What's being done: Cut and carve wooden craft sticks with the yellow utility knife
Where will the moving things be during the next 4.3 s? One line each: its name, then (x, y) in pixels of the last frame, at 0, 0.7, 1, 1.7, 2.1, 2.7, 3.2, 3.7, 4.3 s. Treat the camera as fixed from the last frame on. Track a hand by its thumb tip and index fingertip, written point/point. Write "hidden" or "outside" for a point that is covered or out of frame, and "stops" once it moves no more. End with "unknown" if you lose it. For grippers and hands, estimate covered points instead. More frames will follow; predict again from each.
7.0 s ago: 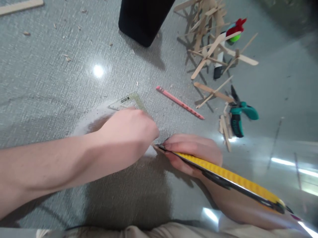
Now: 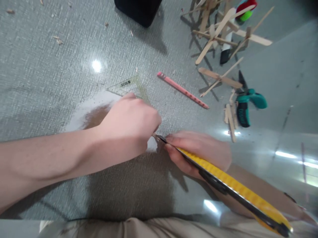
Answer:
yellow utility knife: (215, 177) (260, 189) (275, 173) (267, 166) (274, 157) (254, 149) (242, 146) (241, 147) (239, 149)
wooden craft stick: (156, 138) (172, 117) (172, 119) (167, 120) (162, 124) (164, 131) (162, 128) stops
left hand: (143, 130)/(142, 136) (155, 122)/(159, 125) (167, 130)/(169, 127) (163, 134)/(177, 100) (159, 117)/(169, 117) (161, 122)/(157, 125) (160, 119)/(157, 124) stops
right hand: (169, 145)/(166, 150) (199, 155)/(211, 150) (198, 140)/(207, 136) (192, 131)/(197, 128) (193, 129)/(194, 127) (180, 129)/(181, 133) (175, 128)/(174, 131) (175, 128)/(173, 131) (176, 129)/(175, 133)

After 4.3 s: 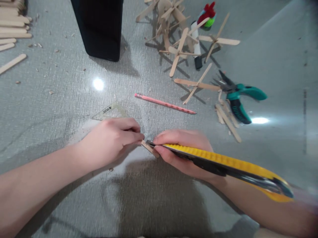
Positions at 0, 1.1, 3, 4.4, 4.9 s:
yellow utility knife: (214, 163) (211, 176) (231, 157) (221, 164) (217, 166)
left hand: (141, 140)/(144, 140) (141, 140)/(142, 142) (138, 141)/(137, 146) (139, 137)/(146, 143) (139, 139)/(144, 145)
right hand: (158, 147)/(157, 151) (155, 150)/(151, 157) (172, 150)/(174, 140) (159, 149)/(159, 150) (157, 151)/(155, 153)

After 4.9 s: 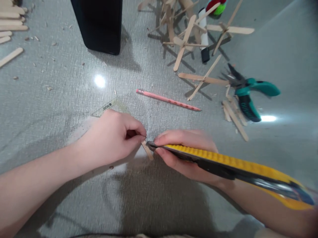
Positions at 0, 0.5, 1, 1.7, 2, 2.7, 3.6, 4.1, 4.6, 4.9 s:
yellow utility knife: (224, 167) (224, 169) (221, 169) (220, 167) (225, 161) (234, 150) (259, 161) (218, 195) (201, 200) (201, 198)
wooden craft stick: (146, 147) (146, 147) (146, 147) (146, 148) (148, 148) (147, 144) (141, 147) (135, 158) stops
left hand: (139, 136)/(144, 143) (140, 137)/(145, 142) (139, 136)/(144, 143) (139, 136)/(144, 143) (140, 138)/(145, 145) (140, 138)/(143, 143) (130, 142)/(133, 145) (125, 150)/(129, 152) (122, 147)/(133, 157) (122, 147)/(133, 157)
right hand: (158, 150)/(156, 151) (158, 150)/(156, 152) (158, 150)/(155, 154) (155, 150)/(152, 151) (158, 149)/(158, 152) (172, 142)/(170, 141) (182, 135)/(182, 134) (156, 169)/(153, 167) (148, 169)/(142, 171) (147, 168)/(142, 171)

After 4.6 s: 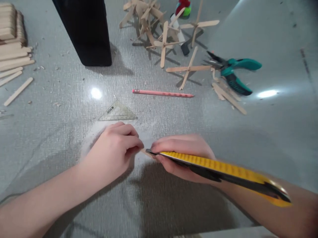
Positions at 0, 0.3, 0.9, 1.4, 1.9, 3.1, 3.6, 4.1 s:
yellow utility knife: (214, 171) (211, 169) (202, 185) (201, 187) (198, 202) (194, 196) (184, 197) (189, 199)
left hand: (131, 145)/(143, 151) (132, 144)/(143, 152) (134, 145)/(143, 153) (135, 145)/(143, 153) (134, 146)/(142, 153) (136, 151)/(141, 157) unknown
right hand: (159, 157)/(155, 160) (158, 157)/(155, 160) (158, 163)/(151, 167) (158, 164)/(147, 166) (152, 163)/(157, 174) (154, 165)/(162, 173) (155, 165)/(161, 174) (160, 166)/(157, 172)

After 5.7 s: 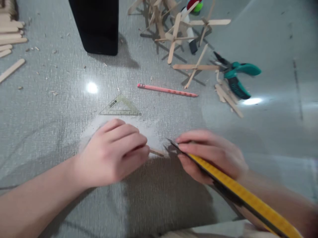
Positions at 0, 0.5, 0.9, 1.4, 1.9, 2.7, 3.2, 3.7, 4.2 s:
yellow utility knife: hidden (187, 129) (182, 131) (183, 137) stops
wooden craft stick: (152, 151) (155, 173) (195, 216) (176, 210) (176, 193) (169, 190) (178, 189) (182, 192) (181, 187)
left hand: (142, 150)/(143, 156) (135, 177)/(130, 187) (169, 237)/(160, 217) (157, 198)/(178, 206) (168, 190)/(177, 194) (161, 187)/(161, 184) (165, 194)/(173, 200) (169, 201)/(184, 213) (171, 200)/(182, 210)

